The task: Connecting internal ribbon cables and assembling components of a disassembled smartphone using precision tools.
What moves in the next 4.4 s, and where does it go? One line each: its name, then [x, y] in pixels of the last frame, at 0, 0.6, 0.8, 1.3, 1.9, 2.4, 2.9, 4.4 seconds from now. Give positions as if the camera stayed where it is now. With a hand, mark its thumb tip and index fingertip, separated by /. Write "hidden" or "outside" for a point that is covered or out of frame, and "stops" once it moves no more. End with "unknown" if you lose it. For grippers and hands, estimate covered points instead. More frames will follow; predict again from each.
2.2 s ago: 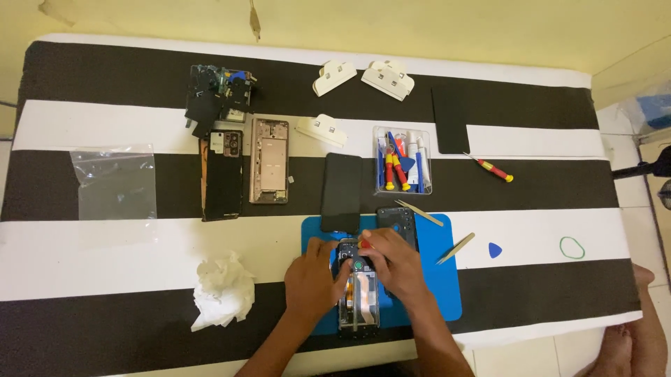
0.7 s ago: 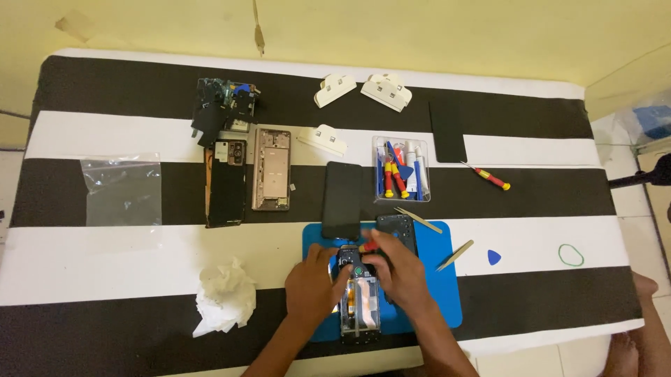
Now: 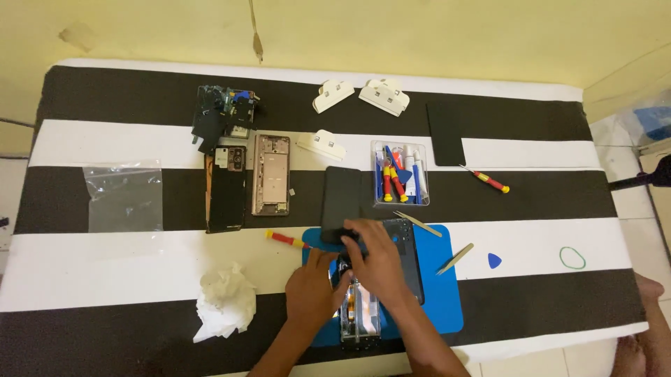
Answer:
red and yellow precision screwdriver: [290, 241] [278, 273] [284, 248] [380, 249] [369, 249] [368, 249] [362, 255] [366, 256]
left hand: [350, 271]/[337, 255] [340, 284]/[331, 269] [339, 283]/[331, 266] [351, 271]/[334, 255] stops
right hand: [345, 240]/[345, 225] [283, 265]/[285, 261] [300, 256]/[283, 253] [378, 259]/[390, 238] [367, 255]/[375, 239] [366, 257]/[373, 239] [360, 261]/[362, 240] [366, 261]/[365, 256]

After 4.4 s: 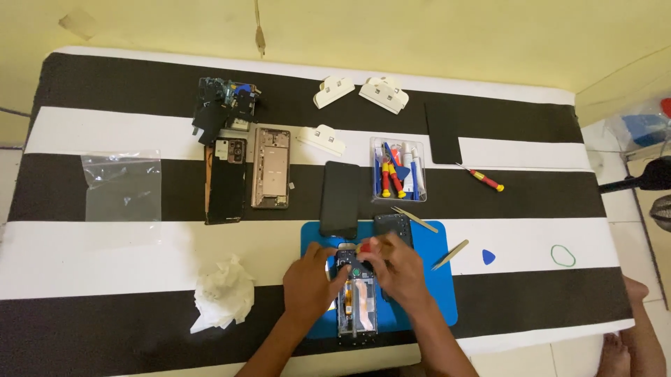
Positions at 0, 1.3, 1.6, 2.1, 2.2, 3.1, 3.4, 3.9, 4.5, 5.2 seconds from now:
red and yellow precision screwdriver: [366, 248] [359, 251] [361, 252] [364, 252] [366, 253] [363, 250] [364, 251] [396, 245] [443, 265] [426, 264]
left hand: [348, 266]/[334, 252] [348, 266]/[334, 252] [348, 265]/[333, 252] [348, 266]/[333, 252] [348, 268]/[334, 253] [349, 267]/[334, 253] [350, 269]/[334, 255] [350, 269]/[335, 252] [342, 278]/[330, 250] [356, 339]/[343, 285]
right hand: [365, 254]/[364, 249] [366, 255]/[359, 240] [369, 255]/[358, 245] [370, 254]/[362, 245] [370, 254]/[365, 253] [367, 257]/[362, 239] [369, 254]/[362, 248] [397, 250]/[413, 241] [451, 263]/[467, 249] [427, 259]/[438, 243]

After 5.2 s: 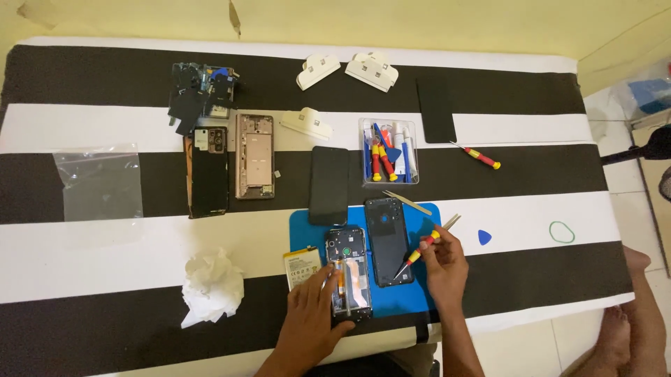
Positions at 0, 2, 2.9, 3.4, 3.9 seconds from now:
red and yellow precision screwdriver: [421, 248] [414, 230] stops
straight metal tweezers: [446, 227] [446, 226] [387, 274] [372, 273] [374, 279]
left hand: [352, 325]/[338, 273] [369, 350]/[372, 309] unknown
right hand: [422, 243]/[433, 226] [440, 236]/[448, 239] [412, 273]/[405, 261] [371, 295]/[381, 293] [373, 309]/[375, 307]

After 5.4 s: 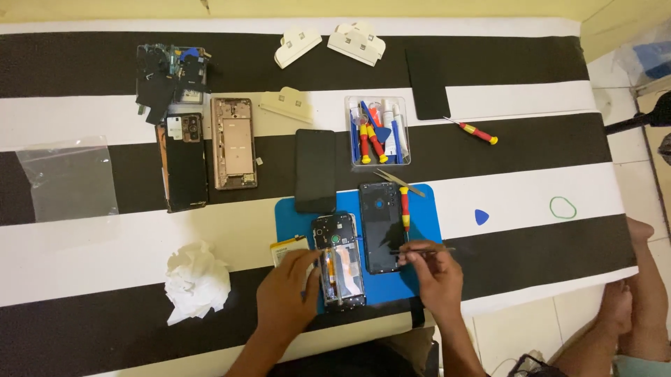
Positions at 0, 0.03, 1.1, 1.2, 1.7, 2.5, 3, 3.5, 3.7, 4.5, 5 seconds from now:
straight metal tweezers: [425, 250] [424, 249] [405, 246] [405, 239] [408, 238] [406, 245] [420, 240] [401, 255] [407, 257] [424, 249] [417, 251]
left hand: [319, 273]/[317, 255] [317, 273]/[317, 253] [311, 267]/[313, 249] [311, 267]/[313, 250] [310, 267]/[313, 248] [310, 265]/[313, 248] [319, 270]/[320, 256] [357, 268]/[362, 267] [365, 266]/[367, 268] [375, 245]/[374, 240] [333, 240]/[331, 233]
right hand: [408, 256]/[409, 250] [408, 254]/[408, 248] [391, 249]/[391, 249] [391, 246]/[392, 241] [399, 244]/[399, 237] [394, 249]/[395, 246] [404, 242]/[400, 239] [389, 257]/[384, 257] [395, 258]/[391, 257] [409, 250]/[408, 245] [397, 250]/[400, 244]

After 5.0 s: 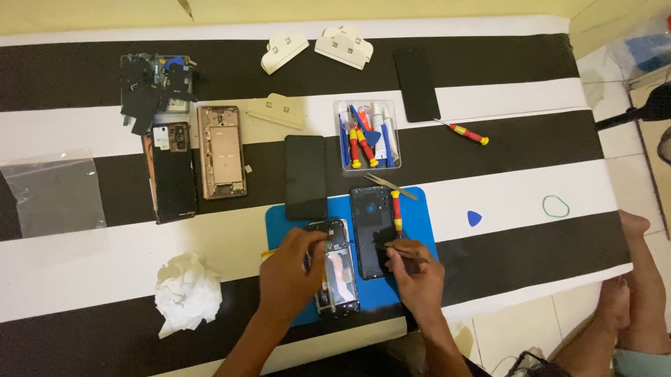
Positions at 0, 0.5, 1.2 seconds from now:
straight metal tweezers: [409, 254] [399, 260] [394, 256]
left hand: [324, 247]/[323, 239] [292, 264]/[293, 249] [289, 261]/[291, 247]

